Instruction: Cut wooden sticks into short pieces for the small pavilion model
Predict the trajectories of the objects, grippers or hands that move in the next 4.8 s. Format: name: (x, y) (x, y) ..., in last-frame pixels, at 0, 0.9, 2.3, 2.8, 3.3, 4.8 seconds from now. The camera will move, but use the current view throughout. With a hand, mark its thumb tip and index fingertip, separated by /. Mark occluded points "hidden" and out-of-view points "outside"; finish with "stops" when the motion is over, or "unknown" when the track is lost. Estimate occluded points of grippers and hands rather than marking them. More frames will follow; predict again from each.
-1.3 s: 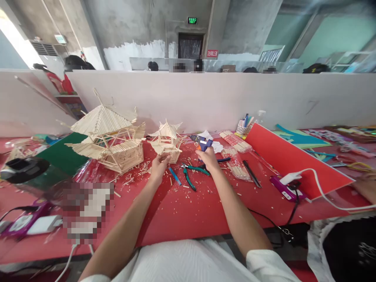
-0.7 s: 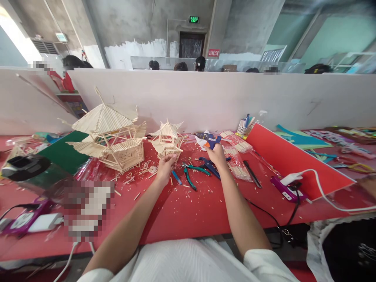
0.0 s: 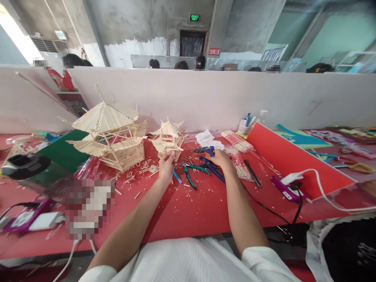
left hand: (176, 152)/(175, 153) (187, 169)/(184, 172) (186, 166)/(183, 168) (189, 169)/(185, 172) (181, 158)/(182, 162) (166, 168)/(171, 167)
right hand: (206, 157)/(211, 156) (206, 158)/(210, 157) (179, 157)/(178, 156) (181, 156)/(180, 156) (179, 171)/(179, 173) (178, 167)/(180, 166)

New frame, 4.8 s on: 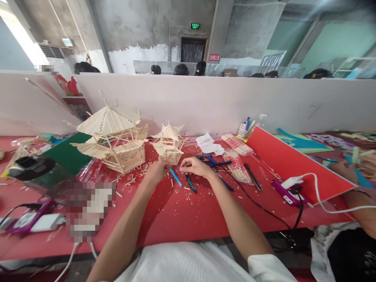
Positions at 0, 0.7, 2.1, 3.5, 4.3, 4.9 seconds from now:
thin wooden stick: hidden (159, 174) hidden (166, 165) (163, 164) (162, 163)
right hand: (179, 170)/(181, 169) (187, 159)/(190, 163) (179, 172)/(181, 173) (175, 173)/(167, 157) (171, 173)/(165, 156) (171, 171)/(164, 156)

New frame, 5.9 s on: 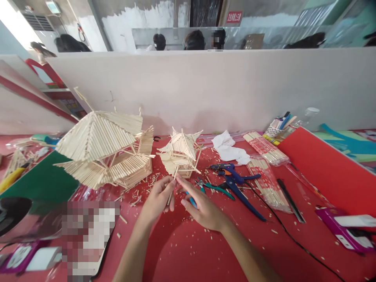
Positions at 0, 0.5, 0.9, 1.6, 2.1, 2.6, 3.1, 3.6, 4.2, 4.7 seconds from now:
left hand: (177, 180)/(177, 189) (175, 180)/(178, 188) (175, 179)/(179, 186) (174, 178)/(176, 187) (172, 178)/(173, 187) (174, 176)/(174, 184) (173, 176)/(173, 183) (173, 176)/(173, 183) (173, 176)/(174, 181) (172, 176)/(174, 180)
right hand: (183, 202)/(177, 178) (183, 201)/(176, 180) (183, 202)/(175, 180) (182, 202)/(172, 180) (192, 198)/(179, 191) (199, 197)/(187, 194) (197, 197)/(186, 197) (199, 197)/(189, 198) (225, 175)/(226, 182) (210, 180)/(214, 178)

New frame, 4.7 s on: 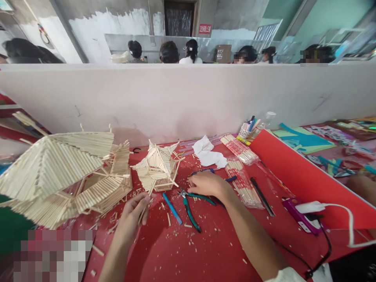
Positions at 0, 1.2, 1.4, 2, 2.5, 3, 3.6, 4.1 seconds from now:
light blue pen: (172, 208) (172, 208) (172, 208) (173, 210) (158, 210) (158, 209) (158, 211) (157, 217)
right hand: (191, 190)/(195, 187) (186, 195)/(191, 191) (186, 196)/(191, 192) (169, 213)/(176, 205) (166, 212)/(163, 205) (165, 209)/(162, 203) (162, 209)/(163, 206) (160, 216)/(159, 209)

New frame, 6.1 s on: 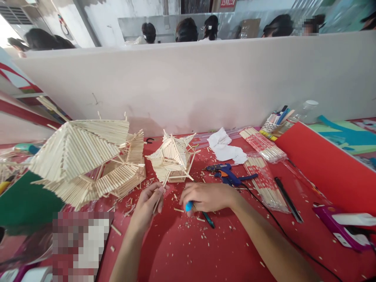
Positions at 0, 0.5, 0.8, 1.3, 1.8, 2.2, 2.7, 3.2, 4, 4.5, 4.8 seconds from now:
light blue pen: (189, 206) (202, 176) (193, 177) (189, 177) (187, 178) (186, 179) (186, 179) (186, 179) (189, 178) (218, 209) (194, 198)
right hand: (188, 210)/(187, 217) (190, 184)/(192, 182) (187, 181)/(184, 180) (185, 181)/(178, 180) (184, 181)/(178, 180) (183, 183)/(176, 181) (182, 182)/(176, 181) (182, 183)/(176, 180) (186, 183)/(180, 180) (215, 217)/(207, 214) (195, 201)/(195, 205)

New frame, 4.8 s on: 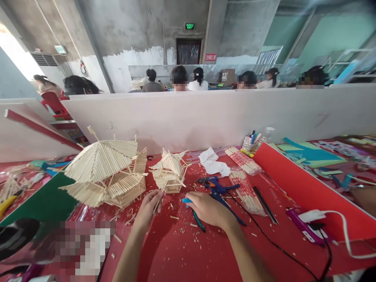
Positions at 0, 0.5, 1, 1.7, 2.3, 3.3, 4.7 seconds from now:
light blue pen: (187, 201) (185, 202) (190, 207) (183, 192) (179, 193) (202, 194) (200, 197)
thin wooden stick: (160, 197) (160, 199) (160, 198) (160, 199) (161, 199) (178, 207) (183, 200)
left hand: (164, 191)/(165, 196) (165, 192)/(164, 197) (165, 192)/(163, 197) (165, 192)/(163, 196) (166, 192)/(164, 197) (180, 212)/(174, 217) (182, 205)/(183, 202)
right hand: (189, 203)/(188, 207) (183, 203)/(183, 206) (188, 210)/(181, 210) (183, 196)/(178, 190) (180, 196)/(174, 189) (205, 198)/(209, 197) (201, 198)/(198, 196)

